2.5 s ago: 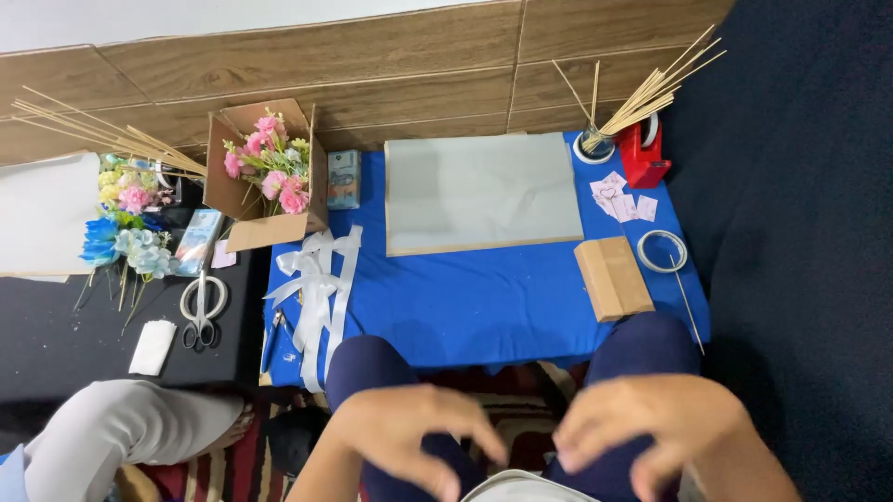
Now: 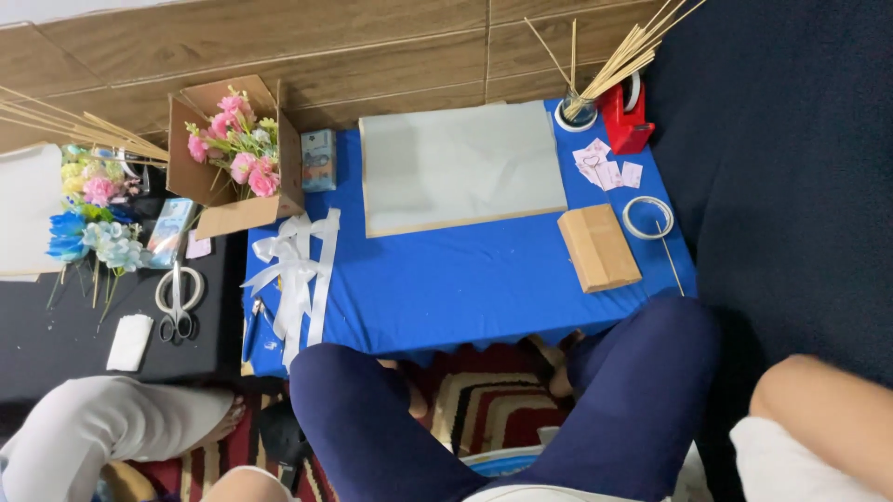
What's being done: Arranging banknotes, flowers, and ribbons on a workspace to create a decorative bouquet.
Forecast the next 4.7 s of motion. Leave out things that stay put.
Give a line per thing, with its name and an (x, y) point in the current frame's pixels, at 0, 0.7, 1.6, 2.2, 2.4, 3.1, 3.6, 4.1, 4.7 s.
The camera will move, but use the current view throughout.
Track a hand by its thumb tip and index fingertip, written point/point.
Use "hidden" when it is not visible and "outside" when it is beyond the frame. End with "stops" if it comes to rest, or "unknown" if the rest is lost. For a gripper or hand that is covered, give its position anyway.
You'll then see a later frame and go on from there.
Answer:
stack of blue banknotes: (318, 159) (318, 159) (318, 159) (315, 148) (316, 149) (459, 223) (471, 261) stops
right hand: outside/(789, 456) (566, 267)/(614, 215) (579, 228)/(619, 209) (588, 225)/(624, 204) (588, 225)/(623, 204) (537, 229)/(494, 249) (496, 268)/(500, 251) (491, 269)/(505, 230) (493, 263)/(498, 243)

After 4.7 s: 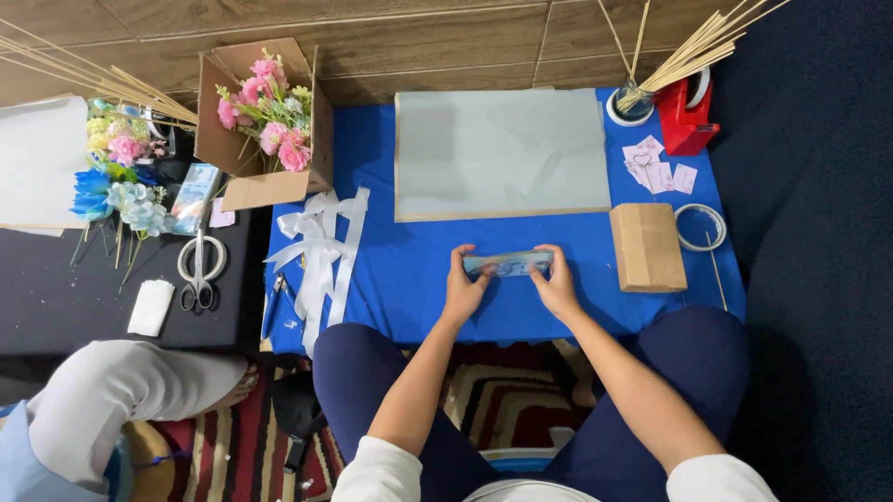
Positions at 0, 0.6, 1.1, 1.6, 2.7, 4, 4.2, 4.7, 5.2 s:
stack of blue banknotes: (508, 264) (508, 252) (509, 272) (497, 278) (387, 262) stops
single blue banknote: hidden hidden hidden (502, 260) (536, 246) (502, 256) stops
left hand: (490, 270)/(473, 247) (479, 250)/(480, 232) (461, 243)/(486, 240) (503, 281)/(503, 264) (382, 261)/(363, 259) (498, 285)/(493, 258) stops
right hand: (529, 268)/(538, 247) (534, 264)/(538, 245) (539, 268)/(536, 243) (516, 263)/(535, 246) (522, 267)/(534, 245) (520, 269)/(521, 260) (518, 271)/(517, 263) (541, 258)/(541, 243) (678, 117)/(683, 86)

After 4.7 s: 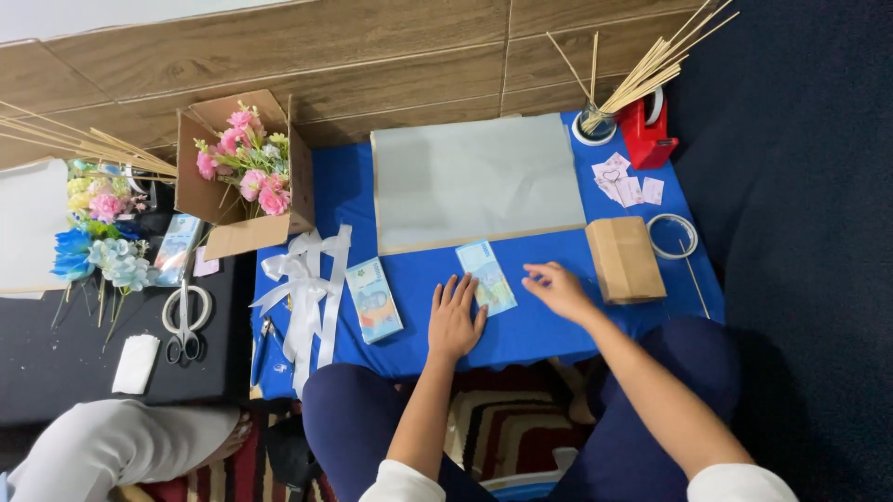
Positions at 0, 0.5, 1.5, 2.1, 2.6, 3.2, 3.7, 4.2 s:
bamboo skewer: hidden hidden (660, 79) (584, 257) (563, 267) (563, 318) (521, 321) (517, 313)
bamboo skewer: hidden hidden (659, 75) (583, 259) (557, 274) stops
right hand: (526, 279)/(525, 264) (641, 134)/(642, 105) (705, 60)/(706, 44) (589, 208)/(582, 193) (563, 223)/(568, 207) (542, 273)/(534, 274) (506, 302)/(506, 293) (512, 305)/(505, 290)

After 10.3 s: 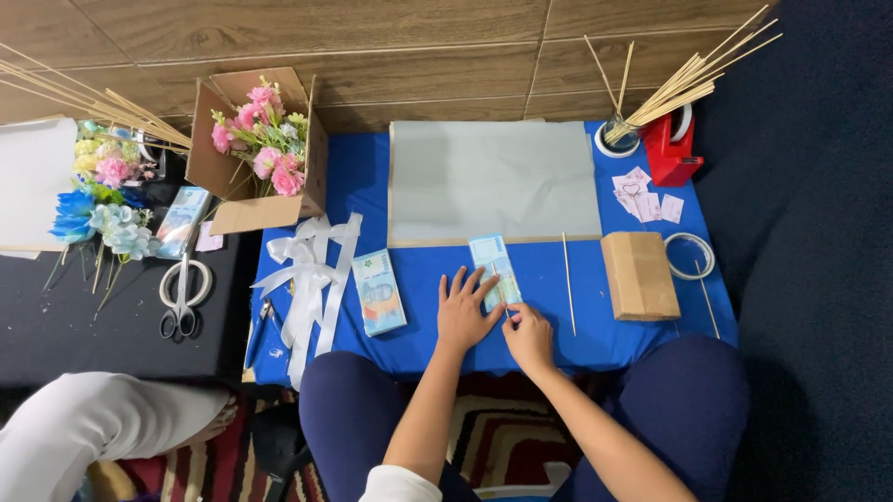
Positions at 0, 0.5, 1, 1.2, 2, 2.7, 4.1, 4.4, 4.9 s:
right hand: (510, 321)/(509, 310) (509, 320)/(508, 312) (512, 313)/(513, 307) (544, 285)/(544, 282) (698, 155)/(695, 152) (686, 151)/(688, 151) (684, 165)/(688, 162) (686, 166)/(684, 164) (679, 181)/(677, 180)

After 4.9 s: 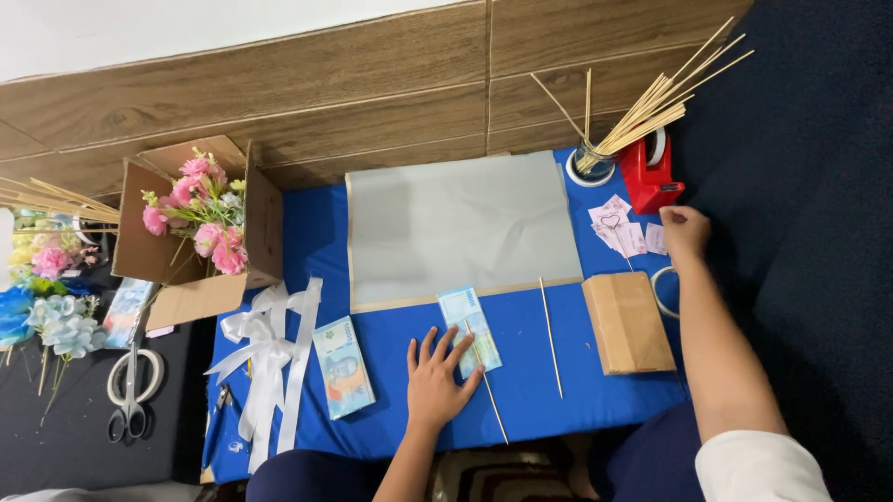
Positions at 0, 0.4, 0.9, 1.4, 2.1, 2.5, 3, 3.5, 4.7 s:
right hand: (664, 211)/(662, 207) (604, 231)/(601, 218) (485, 311)/(483, 298) (476, 319)/(472, 302) (472, 323)/(468, 305) (469, 326)/(465, 308) (468, 325)/(475, 291) (472, 324)/(483, 316) (678, 214)/(676, 211)

